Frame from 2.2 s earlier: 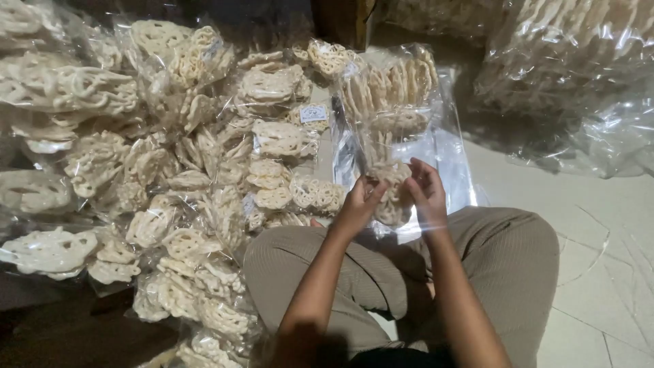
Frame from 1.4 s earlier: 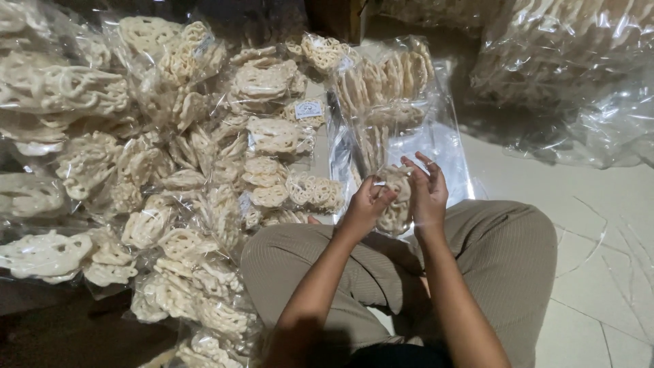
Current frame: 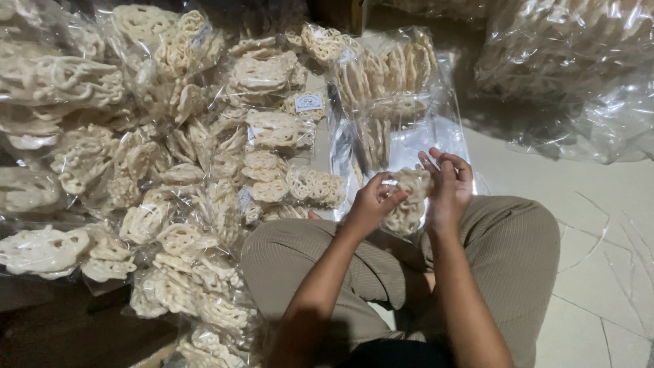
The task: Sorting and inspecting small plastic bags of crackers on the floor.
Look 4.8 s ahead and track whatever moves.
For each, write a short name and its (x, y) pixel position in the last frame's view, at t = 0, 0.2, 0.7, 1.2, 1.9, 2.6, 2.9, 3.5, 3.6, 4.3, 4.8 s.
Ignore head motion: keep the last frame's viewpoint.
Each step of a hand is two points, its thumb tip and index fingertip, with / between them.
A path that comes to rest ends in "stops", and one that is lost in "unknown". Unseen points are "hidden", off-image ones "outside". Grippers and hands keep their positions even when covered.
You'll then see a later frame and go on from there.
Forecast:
small clear bag of pale crackers: (407, 201) (410, 198) (398, 180) (386, 169) (375, 168) (362, 169) (360, 176) (364, 180) (366, 180) (363, 159) (374, 168)
left hand: (410, 197)/(398, 180) (414, 202)/(402, 178) (395, 184)/(385, 172) (384, 177)/(377, 168) (377, 176)/(365, 167) (359, 162)/(347, 165) (340, 166)/(328, 157) (349, 165)/(341, 158) (351, 159)/(338, 148) (361, 169)/(344, 152) (371, 179)/(358, 164)
right hand: (450, 161)/(445, 154) (456, 164)/(457, 159) (424, 178)/(434, 152) (394, 187)/(414, 153) (393, 199)/(395, 173) (378, 194)/(383, 170) (381, 199)/(384, 176) (374, 196)/(386, 166) (378, 195)/(389, 166) (368, 209)/(370, 179) (386, 189)/(406, 153)

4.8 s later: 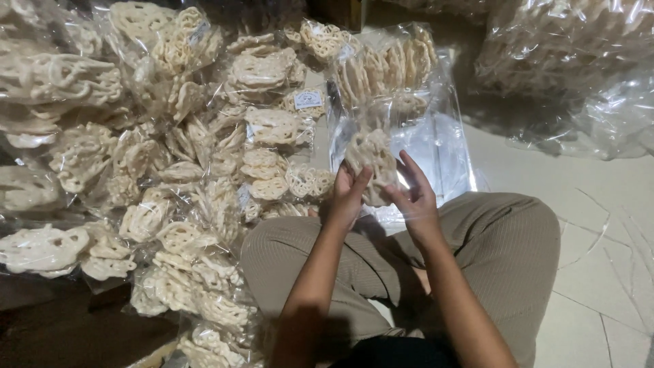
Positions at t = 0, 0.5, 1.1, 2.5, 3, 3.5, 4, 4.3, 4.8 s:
small clear bag of pale crackers: (372, 166) (373, 166) (365, 162) (392, 166) (496, 158) (439, 224) (419, 204) (429, 170) (399, 159)
left hand: (369, 176)/(356, 161) (370, 172)/(362, 155) (366, 172)/(353, 155) (374, 171)/(358, 149) (402, 195)/(391, 158) (389, 179)/(386, 161) (386, 179)/(386, 162) (387, 180)/(387, 163) (390, 183)/(391, 169)
right hand: (384, 187)/(404, 151) (386, 185)/(404, 154) (390, 190)/(397, 164) (398, 193)/(414, 153) (503, 189)/(521, 152) (460, 231)/(449, 210) (436, 205)/(438, 194) (438, 188)/(453, 167) (398, 171)/(408, 147)

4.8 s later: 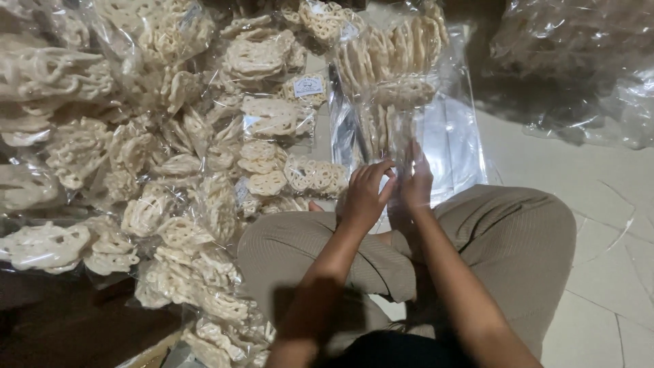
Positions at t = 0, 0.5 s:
small clear bag of pale crackers: (405, 151) (397, 138)

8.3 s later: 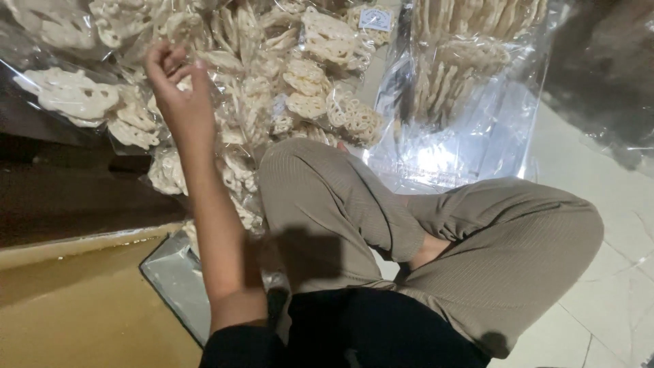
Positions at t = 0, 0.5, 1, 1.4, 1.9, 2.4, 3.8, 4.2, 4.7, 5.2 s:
small clear bag of oval lattice crackers: hidden hidden outside (483, 98) (477, 132) (457, 137) (443, 142) (443, 141) (417, 109) (420, 104)
left hand: (197, 63)/(170, 45) (193, 85)/(194, 78) (247, 23)/(231, 9) (421, 107)/(411, 104) (446, 144)/(445, 132) (448, 146)/(443, 134) (452, 138)/(441, 139) (453, 137)/(440, 142) (422, 104)/(398, 105) (419, 102)/(409, 96)

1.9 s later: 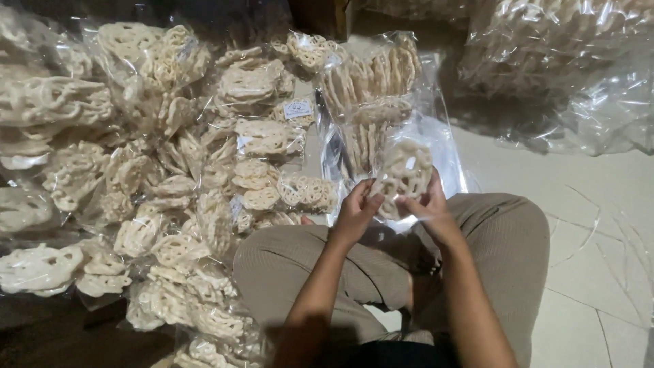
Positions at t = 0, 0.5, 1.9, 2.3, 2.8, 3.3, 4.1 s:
small clear bag of oval lattice crackers: (403, 178) (388, 187) (379, 195) (380, 194) (349, 175) (347, 173) (345, 168)
left hand: (382, 196)/(380, 185) (384, 197)/(379, 186) (382, 192)/(378, 192) (384, 190)/(379, 194) (348, 174)/(334, 175) (343, 174)/(337, 168) (332, 167)/(327, 171)
right hand: (396, 201)/(419, 163) (382, 191)/(410, 154) (396, 176)/(401, 160) (393, 176)/(396, 163) (375, 209)/(376, 186) (385, 206)/(381, 192) (373, 193)/(373, 181)

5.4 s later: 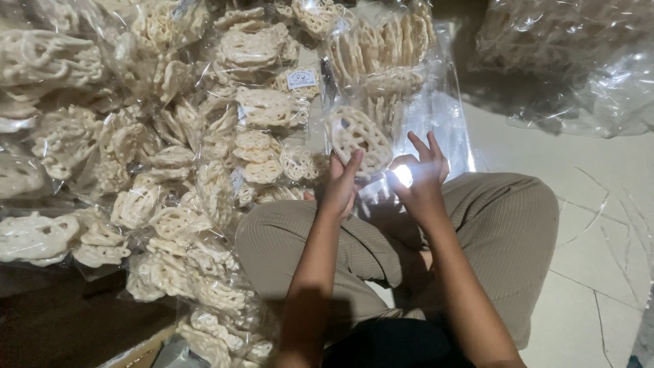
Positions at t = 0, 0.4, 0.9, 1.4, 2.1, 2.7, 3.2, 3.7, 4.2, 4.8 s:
small clear bag of oval lattice crackers: (361, 142) (338, 136) (347, 137) (348, 138) (354, 138) (353, 142) (351, 151) (349, 161) (349, 163) (369, 172)
left hand: (361, 149)/(344, 139) (339, 148)/(322, 142) (356, 152)/(337, 137) (358, 151)/(335, 135) (360, 155)/(339, 140) (357, 151)/(337, 136) (337, 143)/(320, 142) (331, 139)/(315, 150) (330, 147)/(314, 153) (358, 151)/(337, 150)
right hand: (385, 174)/(393, 168) (398, 167)/(410, 168) (392, 160)/(395, 165) (393, 166)/(393, 169) (395, 168)/(397, 173) (392, 170)/(395, 166) (390, 175)/(395, 154) (364, 185)/(383, 152) (361, 188)/(379, 156) (374, 206)/(398, 164)

